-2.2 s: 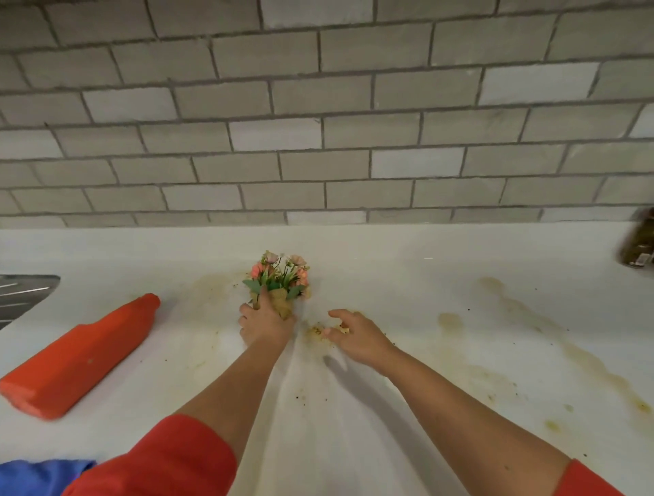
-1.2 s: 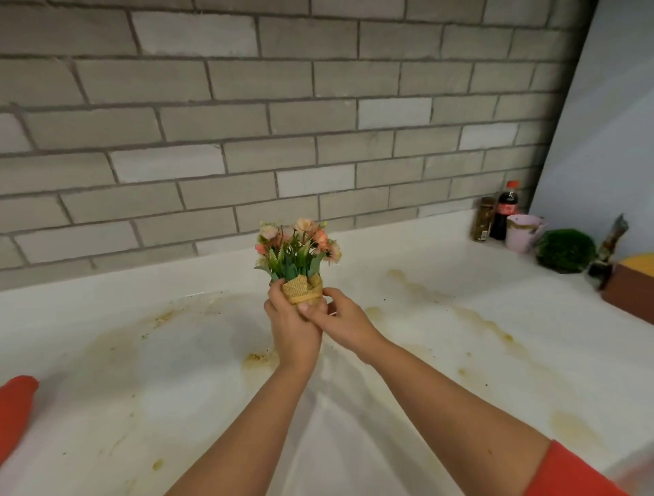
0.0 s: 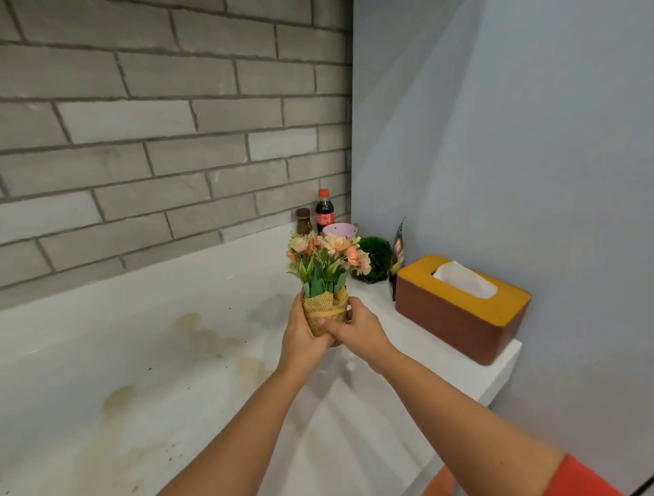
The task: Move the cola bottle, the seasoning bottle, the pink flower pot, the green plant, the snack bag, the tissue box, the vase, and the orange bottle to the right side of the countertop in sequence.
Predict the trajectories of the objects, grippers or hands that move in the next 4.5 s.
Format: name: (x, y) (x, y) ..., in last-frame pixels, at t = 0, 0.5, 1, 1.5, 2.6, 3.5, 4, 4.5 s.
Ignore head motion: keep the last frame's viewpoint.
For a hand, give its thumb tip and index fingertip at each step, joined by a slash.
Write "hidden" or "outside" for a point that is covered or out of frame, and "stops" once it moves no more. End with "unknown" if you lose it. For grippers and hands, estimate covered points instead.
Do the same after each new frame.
artificial pink flowers in burlap-wrapped vase: (325, 283) (338, 268) (333, 251) (332, 245) stops
left hand: (338, 328)/(318, 288) (349, 304)/(330, 275) (354, 270)/(326, 260) (341, 263)/(324, 253) (258, 288)/(265, 300) outside outside unknown
right hand: (321, 319)/(335, 303) (333, 299)/(343, 283) (343, 277)/(344, 259) (341, 267)/(340, 255) (280, 307)/(271, 314) outside outside outside

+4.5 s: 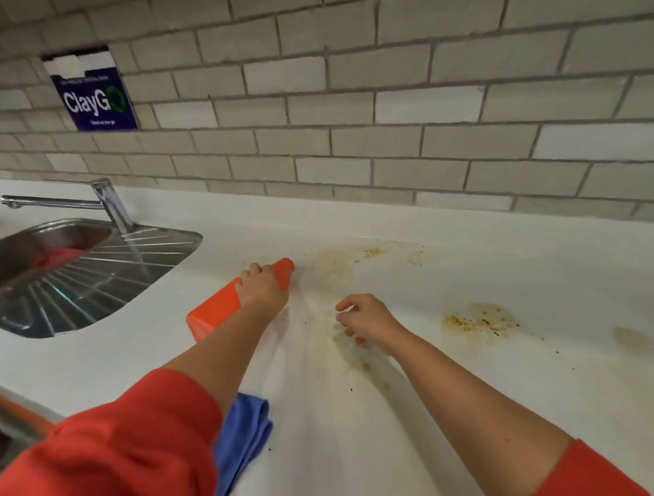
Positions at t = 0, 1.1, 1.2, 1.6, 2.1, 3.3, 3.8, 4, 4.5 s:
orange bottle with white cap: (237, 302) (264, 289) (268, 280) (356, 259) outside outside outside outside outside
left hand: (281, 286)/(266, 271) (295, 263)/(278, 239) (303, 256)/(282, 230) (398, 227)/(363, 199) outside outside outside outside outside
right hand: (339, 315)/(335, 310) (340, 305)/(336, 302) (330, 300)/(332, 295) (322, 287)/(385, 237) (597, 327)/outside unknown

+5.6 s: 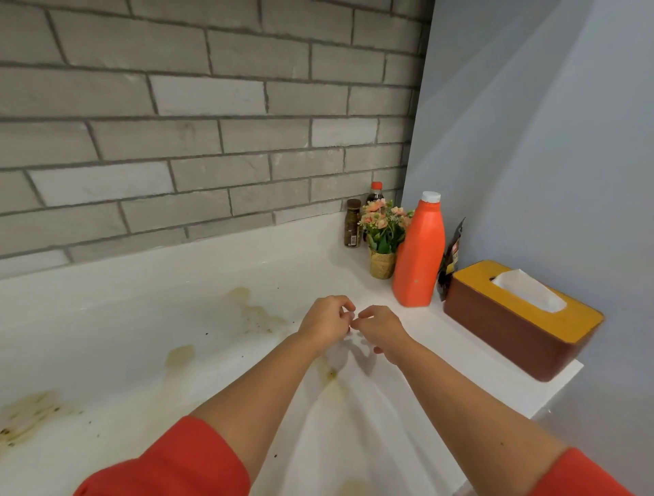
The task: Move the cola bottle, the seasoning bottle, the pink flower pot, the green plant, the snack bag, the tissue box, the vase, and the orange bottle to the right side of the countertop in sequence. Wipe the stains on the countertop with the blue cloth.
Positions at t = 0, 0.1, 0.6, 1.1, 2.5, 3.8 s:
left hand: (349, 309)/(355, 308) (335, 313)/(340, 314) (229, 393)/(238, 392) outside unknown
right hand: (353, 323)/(358, 315) (341, 331)/(340, 329) (242, 423)/(236, 433) outside unknown

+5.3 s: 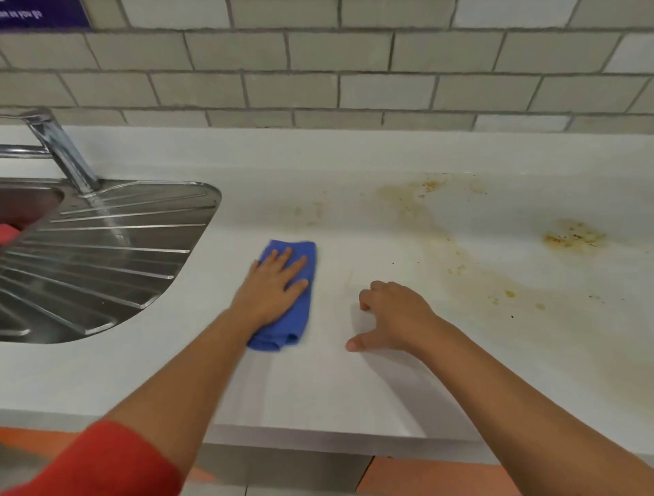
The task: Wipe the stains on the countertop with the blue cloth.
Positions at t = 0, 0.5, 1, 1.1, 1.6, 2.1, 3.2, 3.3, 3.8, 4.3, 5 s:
blue cloth: (282, 295) (323, 313) (359, 330) (357, 338) (430, 380) (366, 311) (352, 221) (330, 231) (338, 220) (325, 219) (277, 228)
left hand: (304, 276)/(299, 250) (356, 300)/(356, 269) (381, 303)/(381, 278) (355, 302)/(364, 286) (246, 255)/(248, 249) (244, 221)/(246, 229) (239, 197)/(239, 195) (239, 198)/(238, 195) (241, 198)/(240, 197) (254, 200)/(251, 201) (302, 214)/(293, 193)
right hand: (342, 341)/(359, 304) (343, 341)/(357, 292) (379, 283)/(382, 266) (343, 280)/(355, 264) (390, 339)/(414, 309) (338, 283)/(344, 261) (337, 204)/(343, 189) (311, 215)/(317, 194) (322, 202)/(330, 188) (309, 202)/(320, 187) (341, 226)/(338, 212)

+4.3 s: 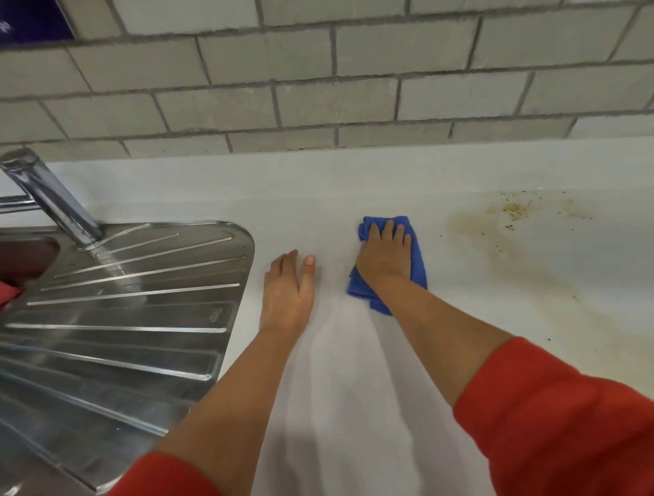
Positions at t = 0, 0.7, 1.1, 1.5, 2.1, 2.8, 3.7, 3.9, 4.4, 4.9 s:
blue cloth: (388, 264) (330, 282) (344, 226) (336, 228) (379, 224) (411, 240) (522, 397) (464, 374) outside outside
left hand: (306, 257)/(296, 251) (364, 265)/(346, 233) (369, 209)/(353, 192) (349, 205)/(329, 194) (398, 206)/(386, 189) (434, 223)/(411, 203) (585, 388)/(561, 329) (517, 364)/(495, 310) outside outside
right hand: (368, 244)/(378, 222) (423, 282)/(410, 258) (425, 283)/(409, 255) (425, 284)/(408, 255) (460, 287)/(441, 262) (568, 336)/(555, 315) outside outside outside outside

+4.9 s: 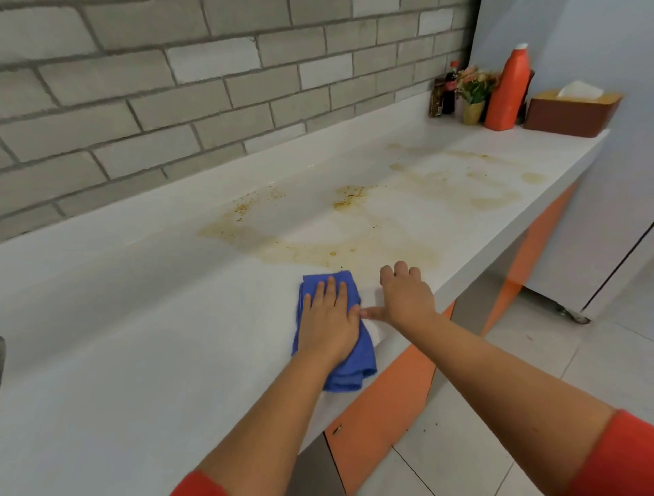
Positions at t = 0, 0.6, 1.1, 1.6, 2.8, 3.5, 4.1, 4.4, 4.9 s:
blue cloth: (334, 330) (345, 325) (365, 300) (369, 281) (404, 283) (392, 283) (355, 314) (411, 265) (400, 262)
left hand: (355, 301)/(339, 275) (365, 295)/(345, 271) (386, 275)/(364, 255) (391, 258)/(378, 238) (411, 233)/(413, 236) (238, 270)/(224, 269) (240, 270)/(224, 268) stops
right hand: (355, 307)/(383, 273) (389, 318)/(403, 325) (420, 293)/(454, 260) (431, 272)/(456, 278) (406, 258)/(412, 244) (348, 272)/(353, 249) (312, 305)/(312, 280) (381, 249)/(390, 231) (372, 248)/(379, 235)

